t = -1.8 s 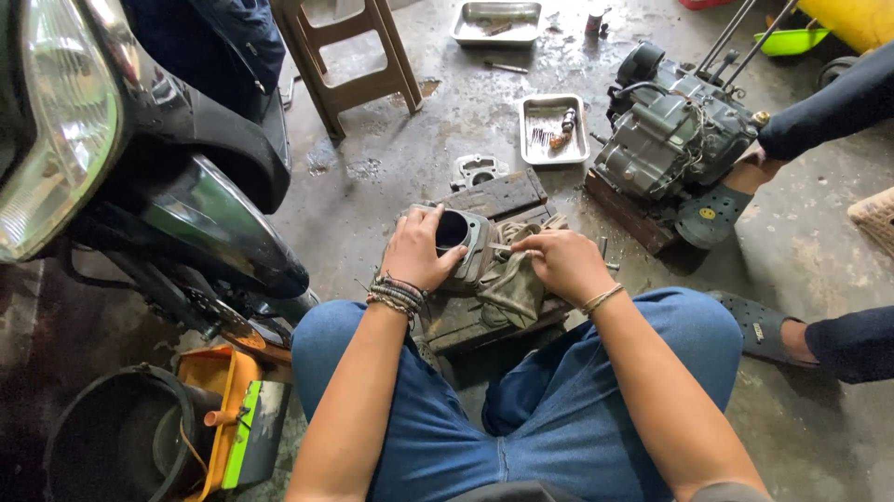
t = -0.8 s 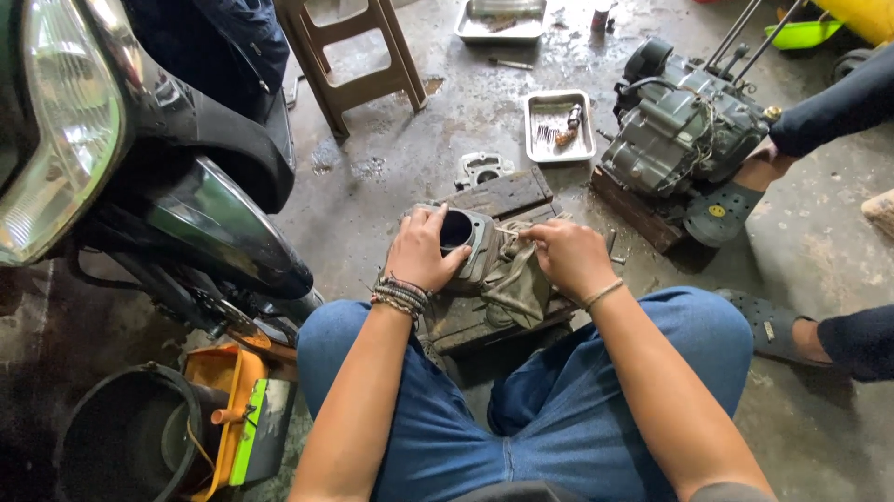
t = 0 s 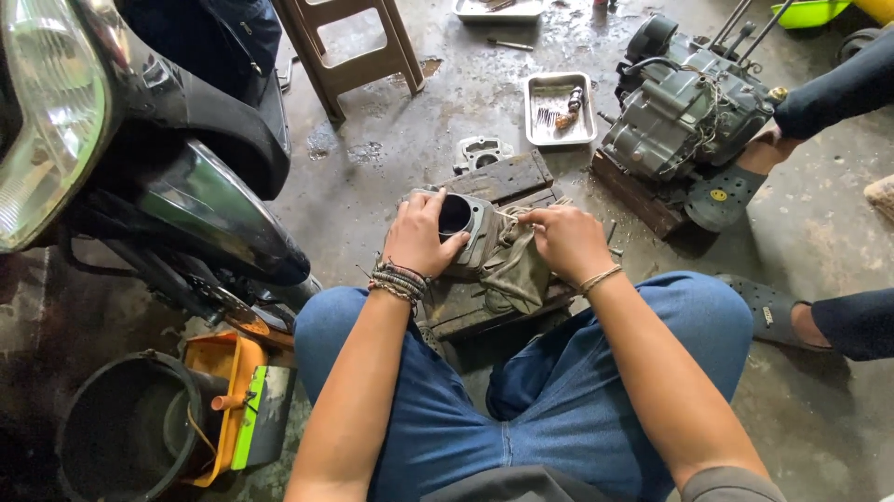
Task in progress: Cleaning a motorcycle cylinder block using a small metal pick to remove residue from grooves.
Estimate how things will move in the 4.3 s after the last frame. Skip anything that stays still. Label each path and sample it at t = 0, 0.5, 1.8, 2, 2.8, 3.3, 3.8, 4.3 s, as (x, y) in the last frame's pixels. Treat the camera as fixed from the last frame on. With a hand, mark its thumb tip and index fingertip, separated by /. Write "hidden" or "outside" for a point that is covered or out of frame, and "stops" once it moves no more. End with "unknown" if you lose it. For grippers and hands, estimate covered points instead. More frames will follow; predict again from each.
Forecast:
small metal pick: (518, 219) (518, 221) (516, 231) (516, 241) stops
right hand: (538, 230)/(523, 223) (535, 233)/(522, 227) (533, 243)/(519, 235) (538, 248)/(523, 243) (532, 245)/(523, 242) (530, 246)/(517, 244) (528, 247)/(519, 244) (532, 248)/(524, 246)

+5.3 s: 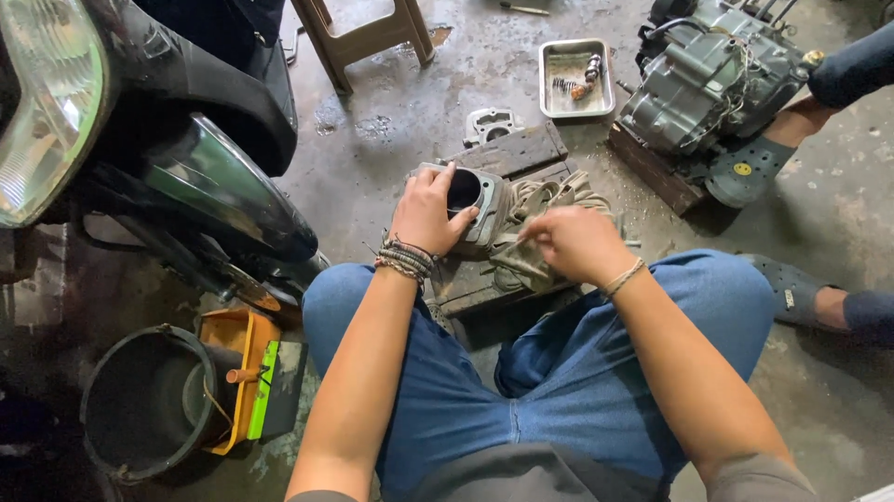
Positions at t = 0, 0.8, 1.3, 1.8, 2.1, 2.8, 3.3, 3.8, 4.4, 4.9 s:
small metal pick: (520, 241) (511, 237) (508, 238) (508, 244) (513, 226) (512, 243) (505, 241) (505, 244) (501, 239) (509, 234)
right hand: (541, 243)/(529, 239) (533, 242)/(520, 238) (532, 242)/(519, 241) (528, 248)/(517, 244) (535, 231)/(520, 229) (534, 248)/(521, 245) (528, 249)/(514, 244) (527, 249)/(514, 248) (514, 240)/(506, 240) (527, 238)/(518, 236)

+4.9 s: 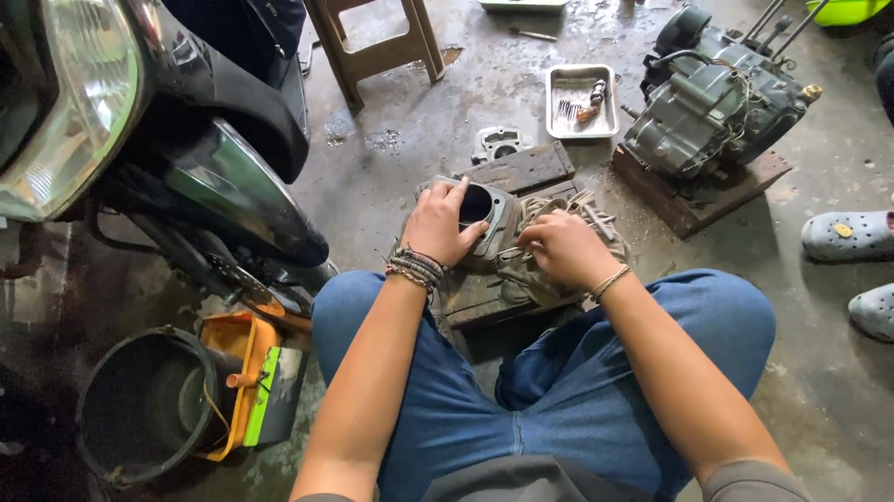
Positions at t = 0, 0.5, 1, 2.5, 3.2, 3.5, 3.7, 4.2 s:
small metal pick: (517, 247) (515, 242) (524, 266) (525, 257) (510, 263) stops
left hand: (485, 228)/(464, 179) (486, 229)/(465, 179) (486, 225)/(460, 172) (474, 212)/(455, 177) (481, 215)/(455, 175) stops
right hand: (534, 251)/(525, 249) (534, 247)/(524, 241) (547, 273)/(539, 270) (541, 271)/(527, 255) (519, 278)/(500, 248) (513, 276)/(496, 248) (519, 280)/(509, 245) (511, 278)/(508, 246)

